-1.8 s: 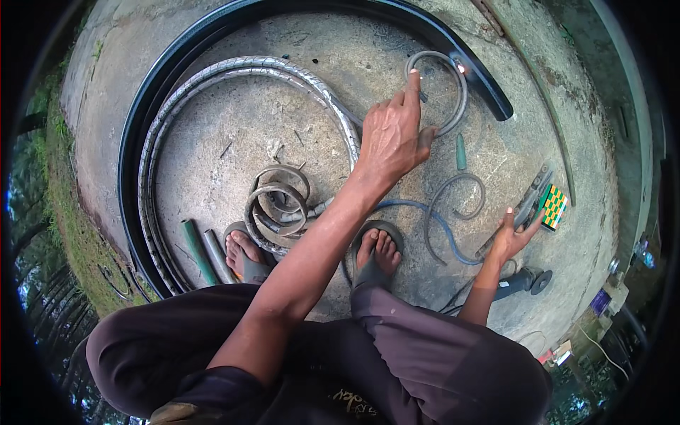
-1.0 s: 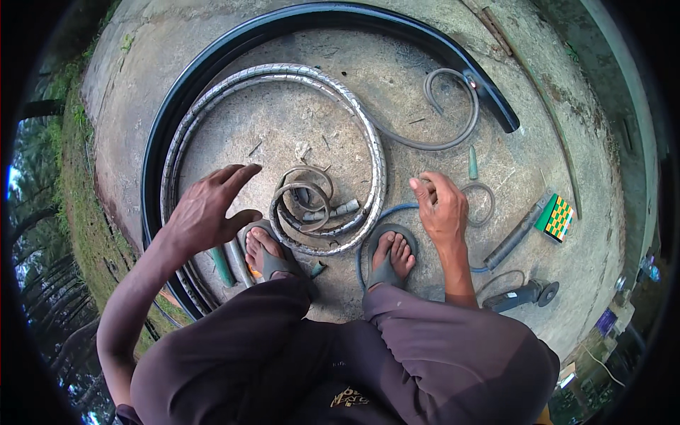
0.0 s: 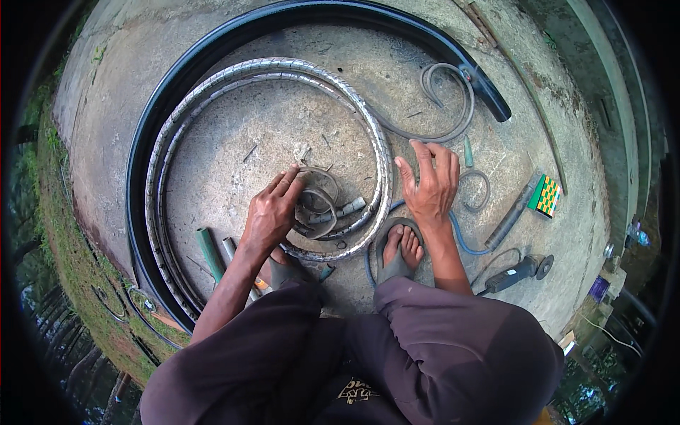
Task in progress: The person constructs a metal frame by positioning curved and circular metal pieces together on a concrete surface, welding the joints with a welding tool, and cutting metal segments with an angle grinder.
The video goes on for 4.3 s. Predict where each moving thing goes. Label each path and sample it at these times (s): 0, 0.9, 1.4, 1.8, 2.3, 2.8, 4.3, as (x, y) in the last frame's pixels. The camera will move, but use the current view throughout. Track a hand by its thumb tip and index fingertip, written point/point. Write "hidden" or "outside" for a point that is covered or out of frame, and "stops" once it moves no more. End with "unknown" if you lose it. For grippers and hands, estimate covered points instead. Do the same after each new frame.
large silver notched spiral tube: (285, 64) (292, 68) (267, 70) (282, 54) (291, 56) (298, 53) (249, 55)
thin curled metal scroll rod: (457, 132) (459, 131) (459, 128) (476, 123) (473, 127) (472, 128) (443, 119)
left hand: (289, 199)/(300, 180) (279, 203)/(294, 184) (285, 207)/(296, 188) (308, 192)/(317, 175) (299, 195)/(307, 178) (294, 197)/(307, 178) (301, 194)/(308, 176)
right hand: (399, 160)/(414, 145) (411, 143)/(412, 135) (409, 146)/(409, 137) (430, 135)/(431, 125) (431, 139)/(430, 129) (428, 137)/(427, 128) (391, 160)/(404, 154)

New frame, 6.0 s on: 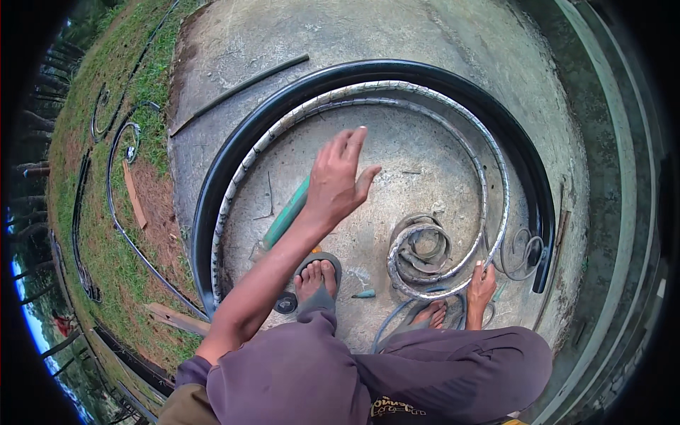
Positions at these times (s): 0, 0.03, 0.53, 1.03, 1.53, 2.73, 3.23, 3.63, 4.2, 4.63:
large silver notched spiral tube: (425, 91) (428, 91) (415, 93) (362, 96) (358, 96) (377, 89) (426, 94) (443, 105) (479, 140) (486, 147)
left hand: (377, 167)/(363, 128) (393, 183)/(381, 144) (421, 242)/(434, 221) (430, 243)/(436, 224) (435, 240)/(438, 223) (415, 243)/(427, 225) (407, 242)/(424, 220) (373, 135)/(374, 97) (388, 146)/(394, 108) (416, 236)/(428, 214)
right hand: (479, 262)/(480, 270) (481, 263)/(482, 271) (509, 266)/(511, 266) (512, 263)/(512, 263) (515, 259)/(516, 260) (507, 258)/(507, 262) (500, 267)/(503, 267) (456, 272)/(468, 275) (453, 273)/(463, 275) (455, 263)/(462, 267)

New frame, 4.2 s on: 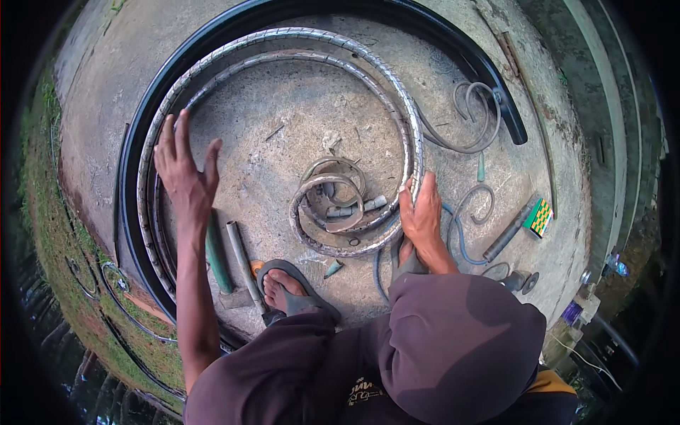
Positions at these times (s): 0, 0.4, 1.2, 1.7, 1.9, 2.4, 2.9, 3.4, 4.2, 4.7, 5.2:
large silver notched spiral tube: (319, 35) (322, 38) (329, 38) (335, 39) (327, 40) (313, 43) (311, 51) (277, 47) (183, 94) (259, 76) (250, 71)
thin curled metal scroll rod: (482, 147) (482, 147) (482, 147) (482, 147) (483, 148) (494, 138) (499, 133) (497, 124) (479, 112) (475, 101) (486, 110)
left hand: (219, 141)/(188, 109) (322, 191)/(315, 161) (318, 184)/(303, 160) (389, 94)/(370, 54) (424, 151)/(385, 130) (411, 180)/(394, 167) (409, 193)/(393, 175) (420, 191)/(397, 179) (166, 247)/(141, 238) (251, 199)/(218, 175) (346, 206)/(330, 168)
right hand: (403, 188)/(416, 180) (394, 180)/(409, 173) (393, 171)/(407, 158) (418, 176)/(431, 165) (442, 158)/(450, 140) (413, 134)/(422, 135) (410, 135)/(419, 139) (417, 134)/(422, 126) (437, 123)/(440, 119) (456, 128)/(459, 117) (457, 141)/(458, 128)

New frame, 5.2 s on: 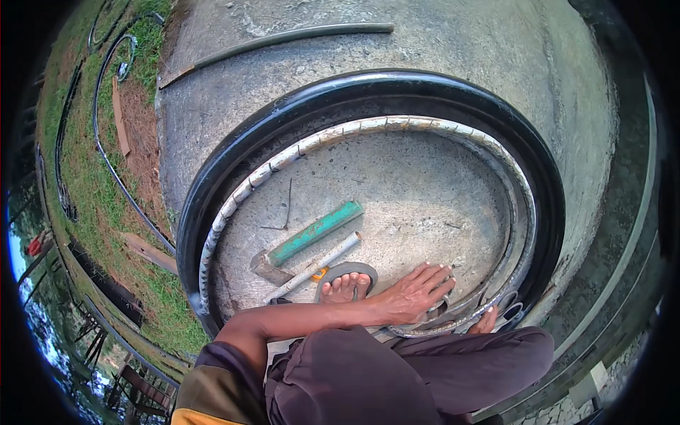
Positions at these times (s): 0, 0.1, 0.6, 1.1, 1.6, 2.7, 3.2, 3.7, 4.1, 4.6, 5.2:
large silver notched spiral tube: (457, 127) (466, 130) (511, 185) (506, 192) (501, 193) (498, 183) (503, 193) (500, 184) (502, 190) (500, 178) (465, 116)
thin curled metal scroll rod: (512, 316) (507, 305) (492, 319) (493, 318) (493, 319) (495, 322) (496, 319) (496, 322) (496, 322) (497, 321) (512, 308)
left hand: (427, 302)/(448, 279) (436, 314)/(453, 289) (441, 335)/(450, 302) (411, 319)/(430, 296) (408, 321)/(427, 299) (408, 320)/(427, 300) (410, 321)/(429, 300) (410, 323)/(427, 303) (410, 322)/(428, 303) (411, 322)/(427, 302) (423, 322)/(438, 306)
right hand: (483, 308)/(488, 300) (487, 301)/(485, 296) (482, 293)/(485, 285) (477, 289)/(480, 286) (476, 289)/(480, 286) (484, 276)/(476, 279) (483, 272)/(474, 272) (485, 276)/(481, 273) (484, 275)/(481, 272) (484, 277)/(480, 273) (492, 278)/(500, 267)

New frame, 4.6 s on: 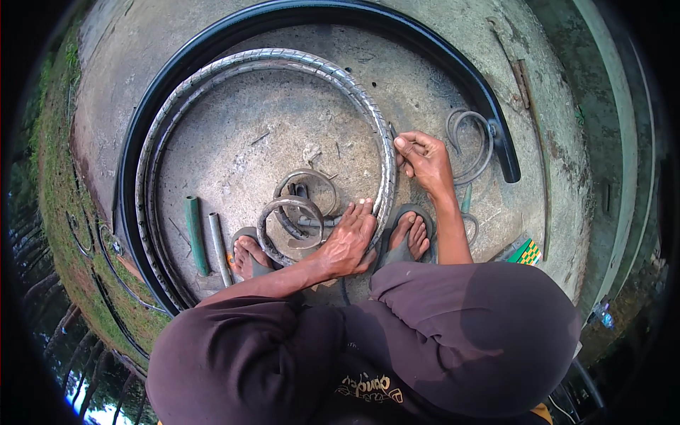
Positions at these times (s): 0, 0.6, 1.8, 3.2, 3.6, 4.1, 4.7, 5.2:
large silver notched spiral tube: (297, 56) (251, 58) (295, 61) (327, 47) (352, 73) (342, 81) (332, 72) (327, 71)
thin curled metal scroll rod: (476, 173) (467, 188) stops
dark welding electrode holder: (506, 252) (506, 252) (506, 252) (506, 252) (506, 252) (506, 252) (512, 271) (484, 236)
left hand: (373, 251)/(371, 219) (394, 242)/(392, 214) (437, 243)/(444, 217) (409, 244)/(414, 214) (383, 256)/(385, 221) (354, 243)/(355, 199) (358, 243)/(365, 205) (364, 251)/(368, 203)
right hand: (397, 141)/(397, 142) (408, 133)/(414, 115) (454, 140)/(462, 118) (463, 184)/(492, 146) (505, 258)/(529, 244) (484, 256)/(503, 257) (480, 271)/(483, 273) (449, 263)/(457, 259)

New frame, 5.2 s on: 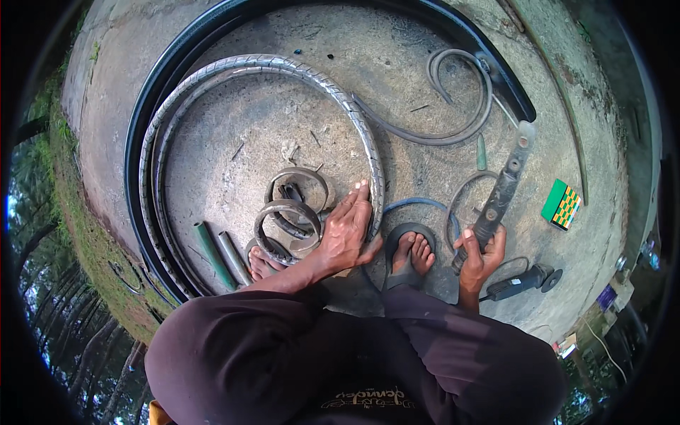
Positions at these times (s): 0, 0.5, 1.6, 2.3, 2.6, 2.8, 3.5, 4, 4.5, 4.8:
dark welding electrode holder: (499, 195) hidden (521, 223) (521, 223) (521, 223) (521, 223) (521, 223) (536, 220) (530, 208) (444, 195)
right hand: (473, 230)/(481, 223) (475, 167)/(495, 149) (354, 99)/(353, 101) (356, 98)/(356, 98) (355, 99)/(355, 98) (353, 97)/(353, 98) (522, 202)/(545, 207) (510, 233)/(510, 233) (498, 231)/(500, 234) (441, 242)/(457, 231)

